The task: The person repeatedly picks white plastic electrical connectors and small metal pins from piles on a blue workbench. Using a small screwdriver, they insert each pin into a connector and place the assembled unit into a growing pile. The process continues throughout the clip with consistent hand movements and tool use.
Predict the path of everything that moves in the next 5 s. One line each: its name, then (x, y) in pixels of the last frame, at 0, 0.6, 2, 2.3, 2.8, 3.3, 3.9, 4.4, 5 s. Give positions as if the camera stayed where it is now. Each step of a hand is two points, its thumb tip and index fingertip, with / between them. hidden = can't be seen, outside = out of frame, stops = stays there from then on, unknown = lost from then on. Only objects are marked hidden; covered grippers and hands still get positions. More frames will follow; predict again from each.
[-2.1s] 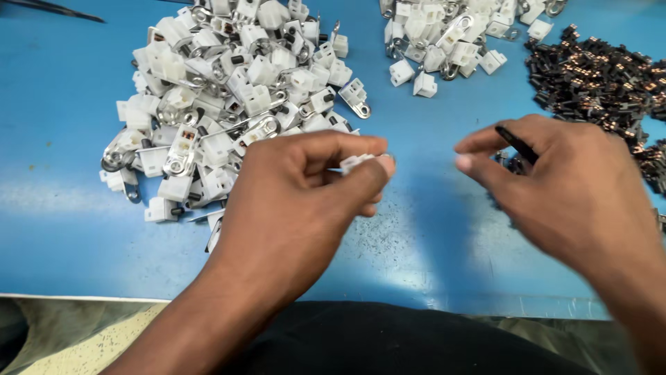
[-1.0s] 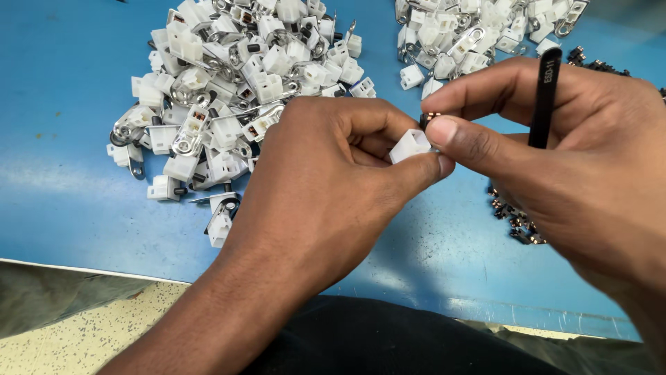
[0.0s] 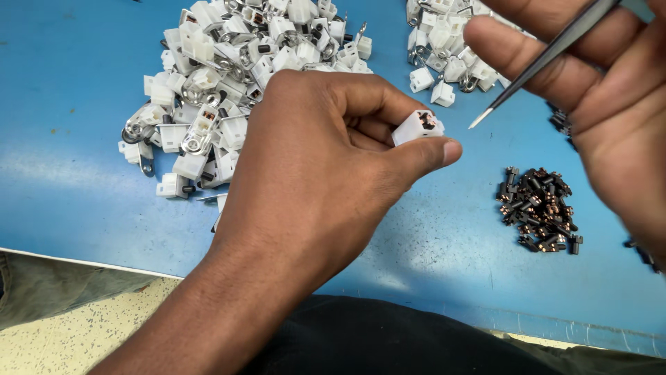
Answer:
black tweezers: (552, 54) (513, 49) (480, 106) (538, 161) (545, 123) (556, 128) (589, 85) (512, 100) (502, 43)
white connector with metal tab: hidden hidden hidden (382, 183) (414, 186) (438, 131) (440, 149) (428, 149) (283, 83)
small black and copper pin: hidden hidden hidden hidden (491, 162) (460, 112) (446, 141) (435, 142) hidden
left hand: (444, 154)/(419, 153) (458, 152)/(429, 146) (343, 114)/(325, 54) (419, 218)/(393, 184) (445, 206)/(430, 187) (469, 143)/(456, 140) (467, 170)/(454, 144) (470, 167)/(444, 162) (319, 96)/(278, 68)
right hand: outside (594, 57)/(505, 28) (438, 126)/(456, 153) (493, 175)/(503, 184) (500, 143)/(496, 144) (475, 102)/(480, 92) (625, 19)/(542, 6) (643, 67)/(460, 76) (474, 69)/(476, 59)

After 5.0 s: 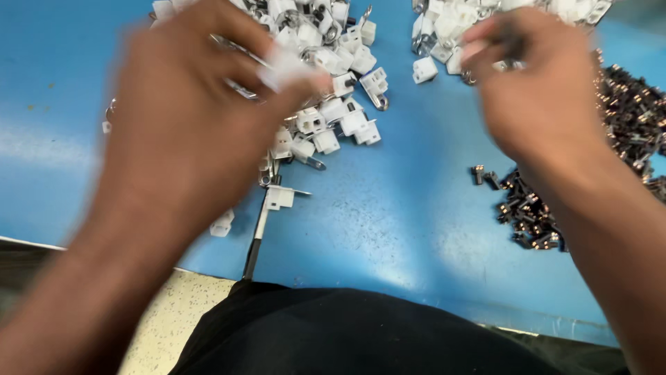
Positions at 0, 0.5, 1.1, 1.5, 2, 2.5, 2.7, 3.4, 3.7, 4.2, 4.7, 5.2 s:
black tweezers: (510, 40) (476, 96) (493, 154) (552, 107) (553, 123) (570, 44) (526, 48) (469, 99) (503, 37) (427, 4) (495, 28) outside
white connector with metal tab: (283, 71) (206, 16) stops
white connector with metal tab: hidden (394, 103) (392, 171) (397, 141) (401, 129) (414, 132) (414, 131) (417, 136) (227, 7) hidden hidden hidden
small black and copper pin: (478, 174) (464, 163) (442, 146) (415, 126) (434, 126) (439, 124) (440, 123) hidden hidden hidden hidden hidden
left hand: (320, 86)/(278, 54) (306, 97)/(268, 84) (417, 194)/(402, 170) (436, 153)/(432, 143) (438, 149)/(437, 136) (441, 155)/(429, 142) (442, 153)/(431, 144) (452, 155)/(438, 146) (245, 30)/(203, 41) outside (403, 104)/(394, 41) (383, 114)/(365, 13)
right hand: (480, 65)/(482, 55) (432, 126)/(419, 119) (472, 172)/(485, 167) (454, 119)/(452, 99) (458, 132)/(450, 126) outside (612, 3)/outside outside/(481, 42) (486, 38)/(478, 15) (418, 30)/(433, 22) (445, 57)/(451, 53) (427, 42)/(442, 40)

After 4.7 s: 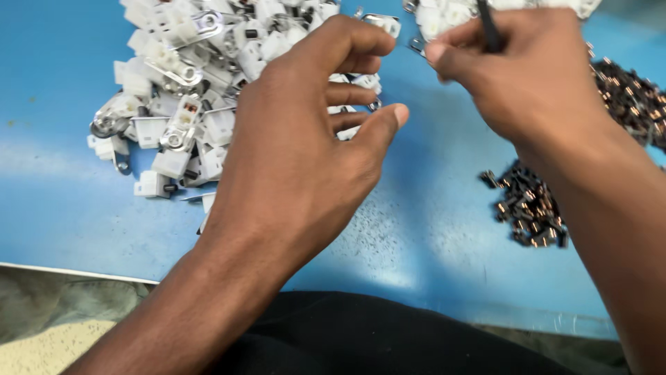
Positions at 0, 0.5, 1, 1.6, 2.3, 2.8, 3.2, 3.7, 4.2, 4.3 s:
black tweezers: (489, 28) outside (521, 157) (577, 77) (540, 44) (482, 63) (442, 10) (466, 77) (570, 132) (554, 126)
white connector with metal tab: hidden (413, 24) (382, 196) (414, 128) (407, 123) (378, 126) outside hidden hidden hidden
white connector with metal tab: hidden hidden hidden hidden hidden hidden hidden (388, 88) (419, 192) (424, 196)
small black and copper pin: (489, 179) (489, 179) (485, 172) (468, 155) (429, 117) hidden hidden hidden hidden hidden
left hand: (400, 114)/(388, 48) (380, 127)/(357, 21) (426, 227)/(416, 202) (449, 145)/(422, 118) (431, 148)/(418, 127) (395, 147)/(391, 130) outside (412, 107)/(376, 74) (449, 217)/(421, 211) (456, 223)/(425, 216)
right hand: (439, 60)/(445, 55) (420, 44)/(435, 42) (487, 186)/(496, 178) (462, 110)/(465, 103) outside outside (423, 34)/(444, 46) (419, 120)/(421, 106) (567, 172)/(554, 158) (557, 164)/(542, 151)

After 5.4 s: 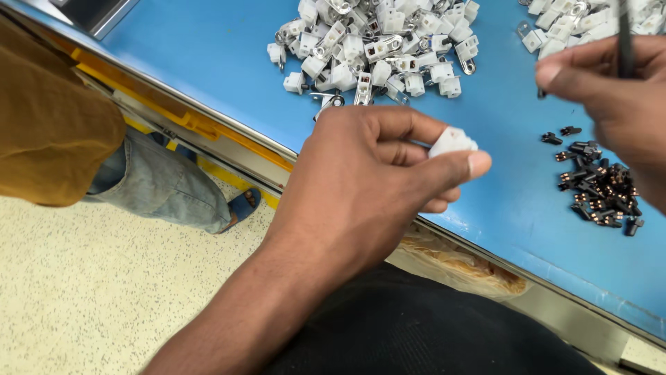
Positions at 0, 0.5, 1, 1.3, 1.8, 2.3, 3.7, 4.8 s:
black tweezers: (624, 47) (448, 112) (530, 32) (533, 11) (585, 8) outside outside outside
white connector with metal tab: (452, 144) (362, 67) (371, 77) (438, 61) (530, 55) (410, 15) outside outside
white connector with metal tab: hidden hidden hidden hidden hidden hidden (488, 68) (477, 52)
small black and copper pin: (542, 91) (486, 88) (402, 85) (458, 68) hidden hidden hidden hidden
left hand: (486, 161)/(462, 155) (395, 96)/(392, 102) (405, 108)/(405, 110) (470, 91)/(457, 98) (551, 88)/(524, 101) (431, 29)/(401, 31) (503, 81)/(492, 80) (487, 65)/(473, 65)
right hand: (542, 80)/(546, 77) (394, 81)/(414, 67) outside outside outside outside (549, 38)/(549, 40) outside

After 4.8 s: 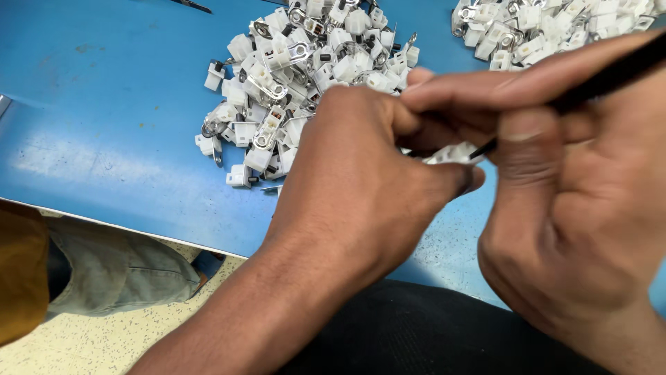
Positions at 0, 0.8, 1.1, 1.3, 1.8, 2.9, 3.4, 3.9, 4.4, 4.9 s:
black tweezers: (583, 92) (558, 15) (487, 136) (573, 130) (592, 105) (517, 129) (533, 144) (549, 98) (522, 67) (489, 95)
white connector with metal tab: (454, 156) (224, 67) hidden hidden hidden hidden hidden hidden hidden hidden
white connector with metal tab: hidden (501, 53) (411, 154) (408, 169) (450, 210) (402, 171) (461, 187) (427, 193) (251, 64) hidden
white connector with metal tab: hidden hidden hidden hidden hidden hidden hidden hidden (506, 79) (465, 122)
small black and copper pin: hidden hidden hidden hidden (532, 144) (405, 162) (468, 179) hidden hidden hidden
left hand: (472, 178)/(451, 165) (259, 57)/(238, 21) (433, 178)/(422, 142) (439, 196)/(431, 180) (507, 221)/(462, 203) (438, 201)/(430, 190) (511, 226)/(474, 220) (478, 216)/(435, 193) (275, 76)/(247, 70) (290, 108)/(247, 65)
right hand: (516, 73)/(468, 69) (513, 46)/(520, 48) (470, 137)/(458, 161) (519, 154)/(523, 149) (532, 132)/(535, 132) (474, 159)/(464, 137) (629, 74)/(490, 83) (560, 96)/(496, 101) (505, 85)/(522, 70) (462, 139)/(474, 137)

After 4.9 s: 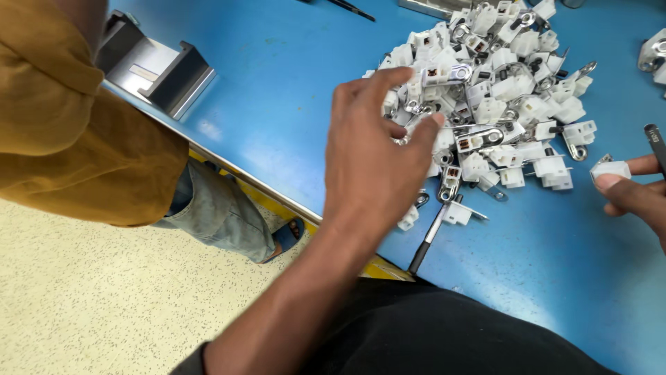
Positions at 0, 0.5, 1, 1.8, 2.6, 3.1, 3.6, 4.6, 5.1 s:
black tweezers: (657, 148) (635, 130) outside hidden outside outside outside outside outside
white connector with metal tab: (610, 172) (560, 178) (539, 226) (545, 247) (588, 234) (565, 221) (555, 205) (535, 222) (585, 232)
small black and copper pin: hidden hidden hidden hidden outside hidden hidden (615, 215) (656, 203)
left hand: (436, 120)/(404, 74) (582, 214)/(527, 166) (571, 267)/(535, 231) (596, 289)/(560, 258) (627, 276)/(583, 234) (605, 261)/(569, 232) (595, 235)/(576, 208) (615, 240)/(579, 243) (624, 278)/(590, 238)
right hand: (601, 191)/(618, 192) (570, 201)/(576, 176) outside outside outside outside outside (653, 206)/(646, 206) outside

